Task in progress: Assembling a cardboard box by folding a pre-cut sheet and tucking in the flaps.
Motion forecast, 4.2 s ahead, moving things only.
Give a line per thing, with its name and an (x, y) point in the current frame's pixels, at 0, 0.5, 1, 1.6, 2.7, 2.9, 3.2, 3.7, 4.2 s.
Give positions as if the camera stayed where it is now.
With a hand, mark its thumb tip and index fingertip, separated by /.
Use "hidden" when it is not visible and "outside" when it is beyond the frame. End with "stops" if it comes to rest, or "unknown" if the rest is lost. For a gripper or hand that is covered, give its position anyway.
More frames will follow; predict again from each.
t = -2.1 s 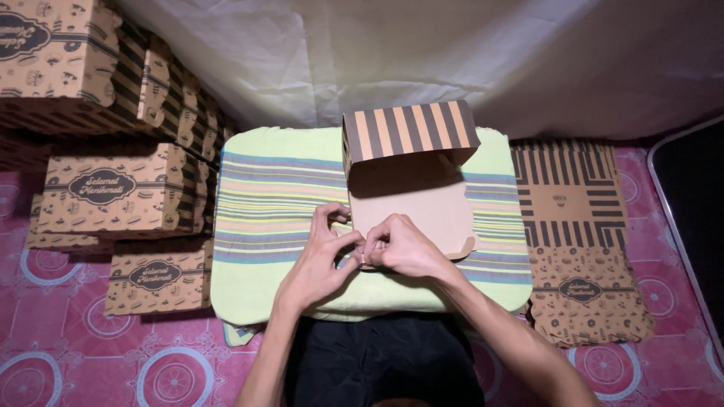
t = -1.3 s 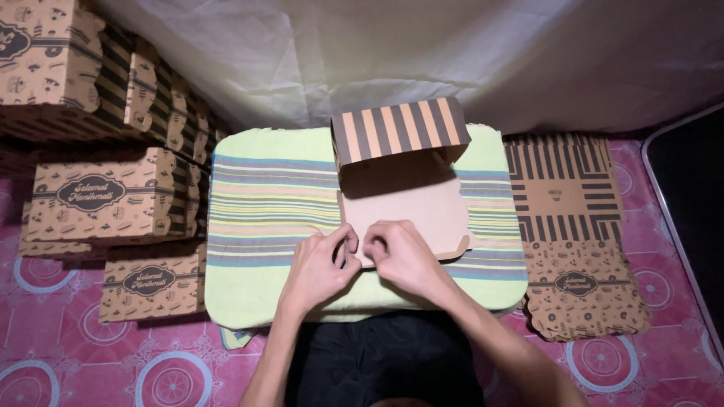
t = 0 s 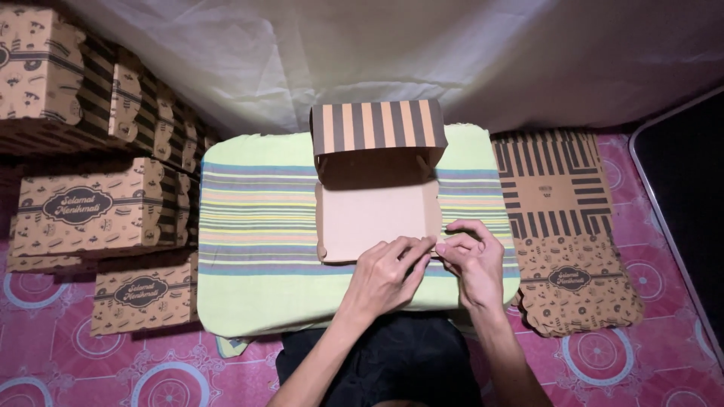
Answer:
left hand: (426, 255)/(431, 242) (423, 254)/(425, 237) (424, 252)/(427, 244) (422, 255)/(426, 251) (410, 246)/(400, 220) (411, 246)/(401, 221) (412, 247)/(402, 221) (413, 254)/(416, 219) (424, 250)/(419, 235)
right hand: (437, 247)/(451, 227) (433, 240)/(440, 236) (427, 239)/(436, 237) (426, 240)/(436, 238) (425, 242)/(432, 239) (424, 241)/(432, 237) (424, 242)/(434, 240) (429, 242)/(438, 240) (427, 242)/(440, 242)

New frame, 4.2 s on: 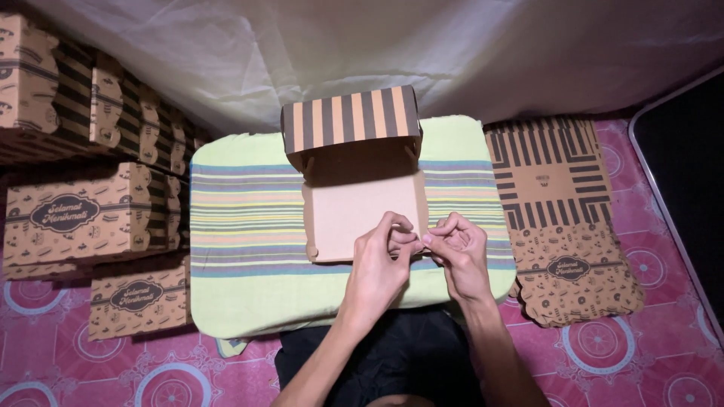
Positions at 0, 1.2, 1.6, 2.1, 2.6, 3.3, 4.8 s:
printed cardboard box with striped sides: (360, 174) (358, 178) (358, 178) (361, 176) (359, 178) (394, 178) (377, 170)
left hand: (418, 246)/(413, 231) (402, 243)/(392, 197) (404, 244)/(404, 206) (361, 213)/(346, 186) (328, 230)/(320, 200) (326, 278)/(309, 266) (309, 157)/(316, 133)
right hand: (423, 237)/(436, 237) (408, 241)/(412, 240) (416, 243)/(413, 243) (420, 237)/(413, 219) (409, 236)/(410, 203) (491, 149)/(562, 88) (446, 144)/(443, 88)

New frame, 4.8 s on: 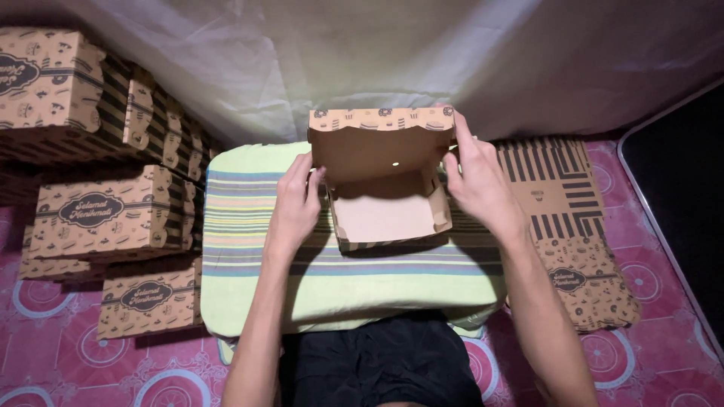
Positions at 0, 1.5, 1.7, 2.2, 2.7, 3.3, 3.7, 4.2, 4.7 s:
printed cardboard box with striped sides: (385, 181) (390, 208) (391, 213) (393, 212) (389, 210) (385, 208) (384, 206) (392, 208) (390, 210)
left hand: (322, 167)/(329, 146) (346, 222)/(357, 196) (328, 252)/(356, 206) (346, 255)/(359, 208) (366, 264)/(356, 210) (353, 235)/(357, 210) (379, 220)/(366, 181) (376, 165)/(372, 178) (364, 160)/(372, 161)
right hand: (448, 158)/(445, 108) (459, 225)/(426, 183) (450, 259)/(434, 204) (448, 240)/(439, 206) (437, 243)/(436, 213) (387, 189)/(387, 150) (386, 173)/(394, 174) (406, 175)/(398, 168) (417, 177)/(410, 171)

